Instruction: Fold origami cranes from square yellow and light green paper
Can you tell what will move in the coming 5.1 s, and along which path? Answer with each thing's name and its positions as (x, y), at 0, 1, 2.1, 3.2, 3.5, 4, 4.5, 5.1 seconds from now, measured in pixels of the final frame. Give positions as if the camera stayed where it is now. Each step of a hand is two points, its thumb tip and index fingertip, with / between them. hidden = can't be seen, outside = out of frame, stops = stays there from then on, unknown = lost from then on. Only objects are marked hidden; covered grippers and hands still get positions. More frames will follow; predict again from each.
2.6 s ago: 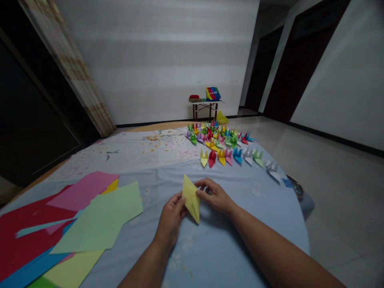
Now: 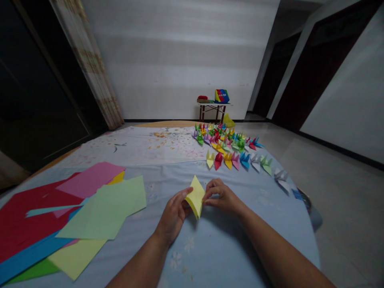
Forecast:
left hand: (187, 193)/(193, 189) (194, 202)/(193, 190) (190, 204)/(189, 193) (194, 200)/(194, 189) (196, 199)/(198, 192) (199, 200)/(201, 195) (198, 199)/(200, 196) (193, 200)/(192, 193)
right hand: (202, 204)/(203, 202) (205, 202)/(205, 204) (205, 199)/(201, 193) (204, 199)/(197, 198) (203, 195)/(208, 203) (202, 196)/(199, 192) (203, 194)/(201, 187) (204, 197)/(201, 197)

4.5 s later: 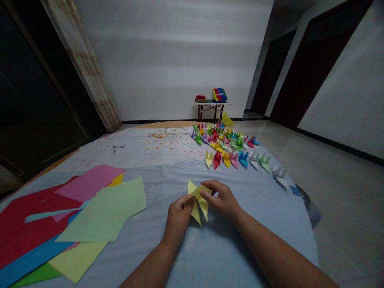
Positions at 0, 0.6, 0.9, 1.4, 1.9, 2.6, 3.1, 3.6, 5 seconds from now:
folded pale yellow origami paper: (199, 199) (193, 197) (193, 197) (193, 199) (191, 201) (196, 208) (196, 212) (195, 206) (200, 212)
left hand: (197, 198)/(200, 196) (193, 199)/(191, 192) (194, 201)/(193, 192) (193, 195)/(194, 193) (189, 193)/(193, 191) (203, 205)/(201, 200) (205, 209)/(204, 201) (202, 204)/(199, 203) (208, 213)/(206, 203)
right hand: (202, 193)/(200, 186) (204, 196)/(200, 197) (204, 195)/(199, 192) (201, 197)/(198, 194) (199, 200)/(192, 192) (200, 199)/(195, 196) (201, 198)/(198, 196) (202, 198)/(198, 195) (201, 193)/(202, 195)

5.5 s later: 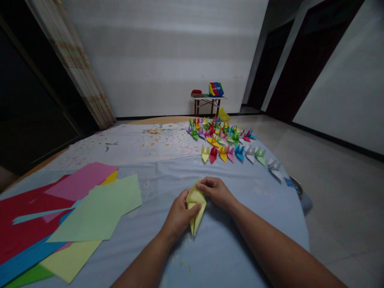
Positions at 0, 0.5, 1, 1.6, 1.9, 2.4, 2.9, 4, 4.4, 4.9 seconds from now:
folded pale yellow origami paper: (196, 206) (193, 203) (196, 199) (196, 199) (199, 197) (199, 198) (197, 205) stops
left hand: (202, 205)/(199, 193) (199, 200)/(193, 188) (187, 189)/(194, 184) (192, 192)/(191, 189) (195, 192)/(198, 192) (194, 194)/(196, 189) (195, 198)/(188, 188) (200, 212)/(201, 203) stops

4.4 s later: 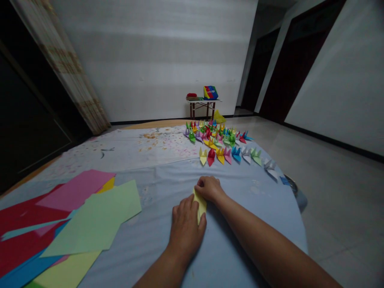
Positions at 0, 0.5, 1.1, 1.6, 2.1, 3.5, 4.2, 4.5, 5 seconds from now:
left hand: (201, 215)/(201, 206) (201, 215)/(201, 206) (202, 216)/(201, 205) (192, 208)/(194, 196) (197, 209)/(200, 203) (203, 213)/(201, 202) (203, 216)/(201, 201) (203, 216)/(201, 203) (197, 207)/(200, 198)
right hand: (197, 186)/(198, 188) (200, 186)/(200, 188) (199, 192)/(198, 191) (200, 191)/(198, 192) (199, 200)/(198, 192) (198, 200)/(197, 192) (197, 197)/(192, 194) (197, 191)/(193, 188) (198, 196)/(195, 190)

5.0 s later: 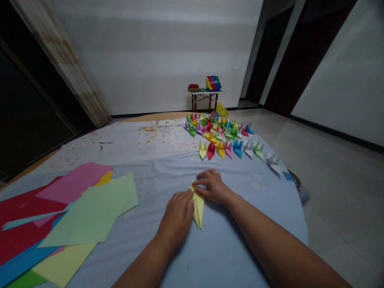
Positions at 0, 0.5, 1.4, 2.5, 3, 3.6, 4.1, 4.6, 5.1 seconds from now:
left hand: (193, 202)/(197, 193) (187, 210)/(192, 199) (191, 224)/(194, 204) (191, 248)/(203, 222) (198, 220)/(199, 208) (200, 219)/(198, 199) (199, 219)/(202, 202) stops
right hand: (195, 191)/(192, 185) (195, 192)/(192, 186) (192, 198)/(192, 187) (193, 193)/(192, 187) (193, 193)/(192, 187) (199, 196)/(201, 188) (196, 190)/(200, 187) (194, 185)/(200, 185) (192, 180)/(200, 184)

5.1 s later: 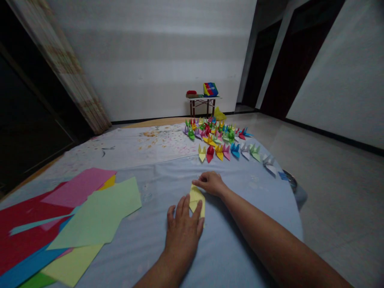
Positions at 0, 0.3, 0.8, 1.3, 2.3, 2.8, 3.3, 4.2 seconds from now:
folded pale yellow origami paper: (197, 202) (197, 201) (197, 203) (198, 203) (198, 202) (198, 202) (197, 203) (202, 209)
left hand: (202, 217)/(202, 202) (200, 217)/(197, 204) (201, 218)/(199, 208) (201, 218)/(199, 207) (201, 218)/(199, 207) (200, 218)/(200, 208) (190, 207)/(184, 192) (196, 191)/(196, 196)
right hand: (193, 182)/(200, 185) (192, 198)/(198, 185) (190, 193)/(198, 186) (189, 193)/(196, 186) (190, 183)/(194, 183) (196, 183)/(199, 187) (195, 187)/(197, 189) (194, 187)/(194, 191)

